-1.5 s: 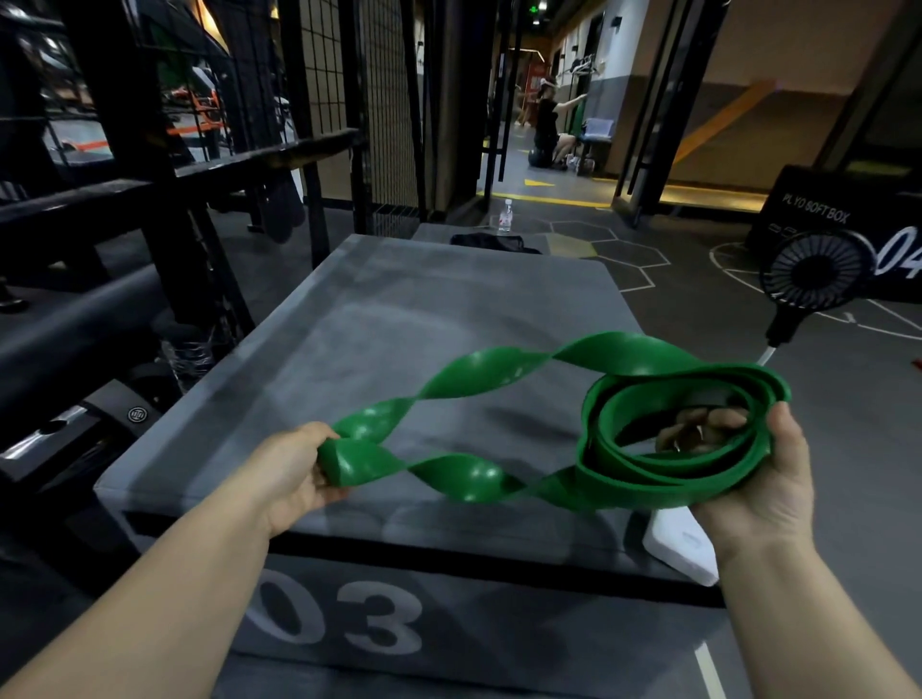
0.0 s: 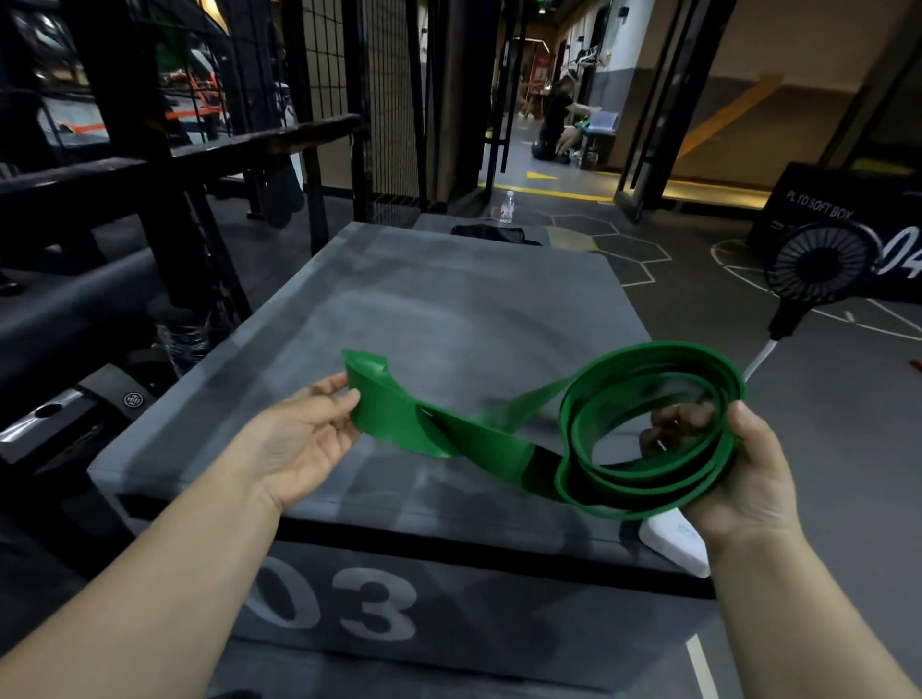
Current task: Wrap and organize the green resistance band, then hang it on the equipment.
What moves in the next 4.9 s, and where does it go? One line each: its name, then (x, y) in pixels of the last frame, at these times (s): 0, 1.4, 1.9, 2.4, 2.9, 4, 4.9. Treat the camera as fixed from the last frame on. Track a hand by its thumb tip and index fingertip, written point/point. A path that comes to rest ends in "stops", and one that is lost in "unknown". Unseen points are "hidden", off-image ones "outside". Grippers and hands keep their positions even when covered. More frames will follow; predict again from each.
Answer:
green resistance band: (598, 429) (547, 482) (524, 495) (508, 498) (501, 496) (483, 560) (479, 534)
left hand: (377, 391)/(380, 373) (506, 467)/(511, 445) (573, 509)/(516, 435) (547, 477)/(505, 416) (540, 477)/(503, 413) (513, 506)/(529, 454) (464, 494)/(492, 437)
right hand: (746, 418)/(713, 405) (585, 404)/(529, 418) (545, 399)/(508, 417) (573, 408)/(507, 428) (531, 414)/(491, 424) (509, 524)/(487, 467) (523, 543)/(489, 474)

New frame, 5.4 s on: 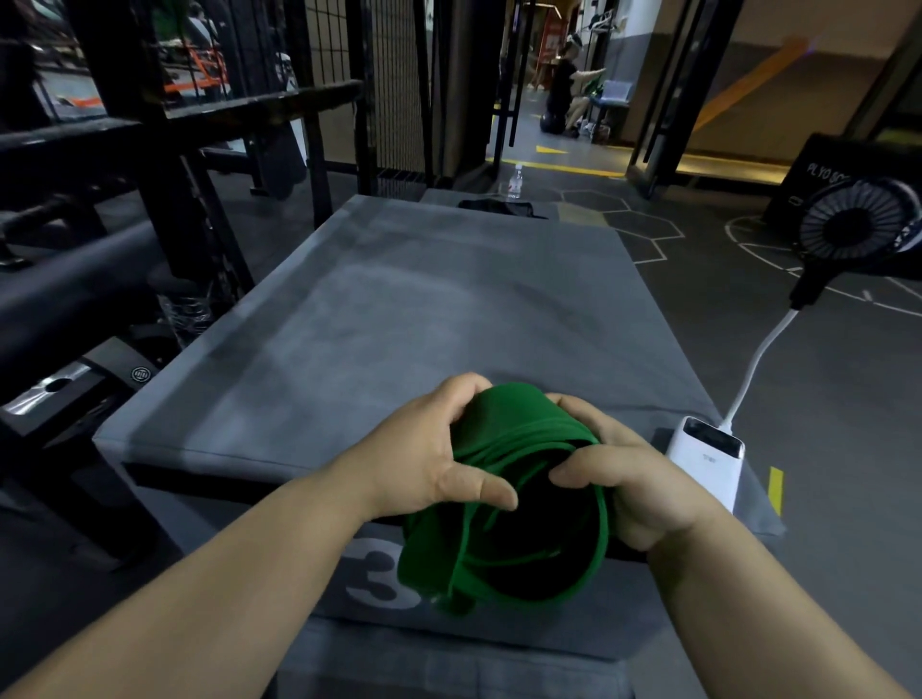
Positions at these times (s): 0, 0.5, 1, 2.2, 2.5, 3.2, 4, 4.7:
green resistance band: (504, 494) (493, 506) (540, 465) (445, 599) (443, 554) (539, 451) (560, 461) (571, 449)
left hand: (526, 499)/(507, 403) (503, 483)/(514, 409) (526, 409)/(484, 422) (460, 411)/(466, 435) (474, 361)/(459, 384) (404, 480)/(399, 426) (472, 495)/(441, 517) (480, 469)/(460, 416)
right hand: (556, 490)/(504, 425) (550, 537)/(507, 447) (519, 433)/(527, 408) (474, 519)/(439, 489) (499, 464)/(486, 437) (585, 365)/(600, 379) (607, 368)/(627, 378) (655, 359)/(655, 366)

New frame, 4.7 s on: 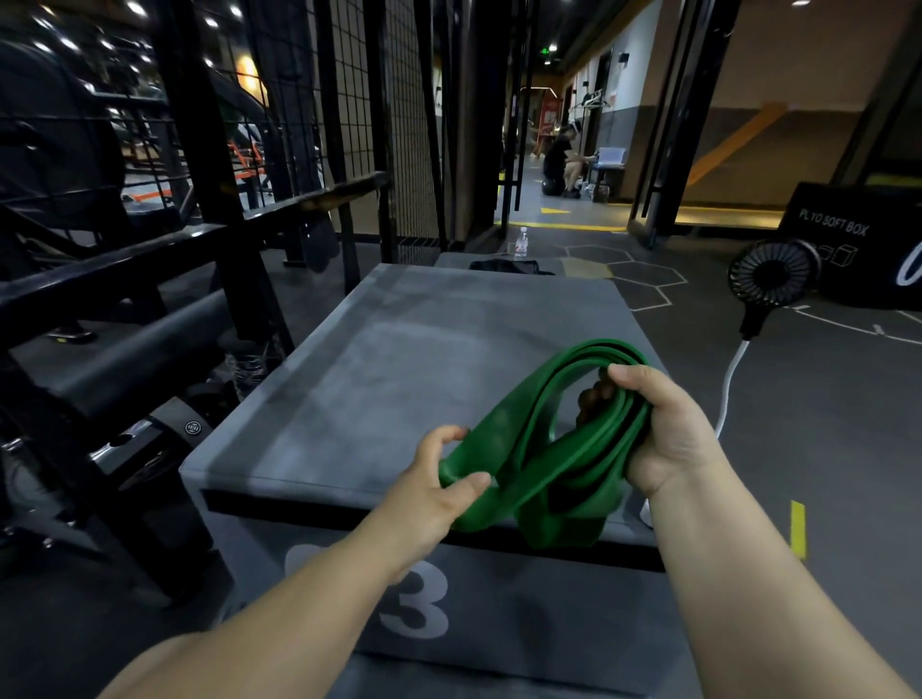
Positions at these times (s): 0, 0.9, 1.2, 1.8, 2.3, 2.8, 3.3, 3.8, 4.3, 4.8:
green resistance band: (555, 447) (558, 428) (546, 451) (479, 481) (342, 477) (201, 374) (56, 261) outside outside outside
left hand: (488, 467)/(472, 429) (515, 474)/(504, 456) (509, 433)/(466, 378) (494, 457)/(487, 373) (350, 397)/(328, 365) (189, 329)/(173, 267) outside outside outside outside
right hand: (606, 374)/(610, 381) (607, 359)/(615, 377) (567, 398)/(579, 397) (512, 441)/(467, 408) (375, 404)/(364, 385) (193, 276)/(170, 255) outside outside outside outside

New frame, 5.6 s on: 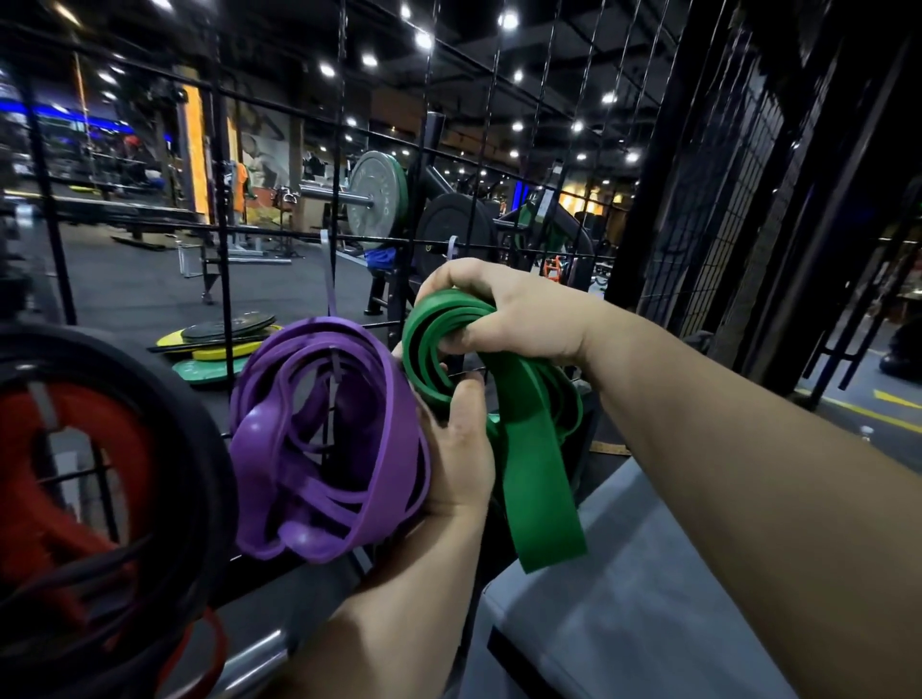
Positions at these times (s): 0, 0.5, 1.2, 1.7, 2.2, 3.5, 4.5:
green resistance band: (501, 404) (495, 395) (511, 397) (527, 395) (523, 392) (514, 419) (493, 418)
right hand: (441, 346)/(418, 304) (433, 348)/(404, 301) (471, 327)/(451, 295) (492, 327)/(474, 292) (487, 330)/(470, 296) (478, 342)/(475, 325) (548, 421)/(566, 409)

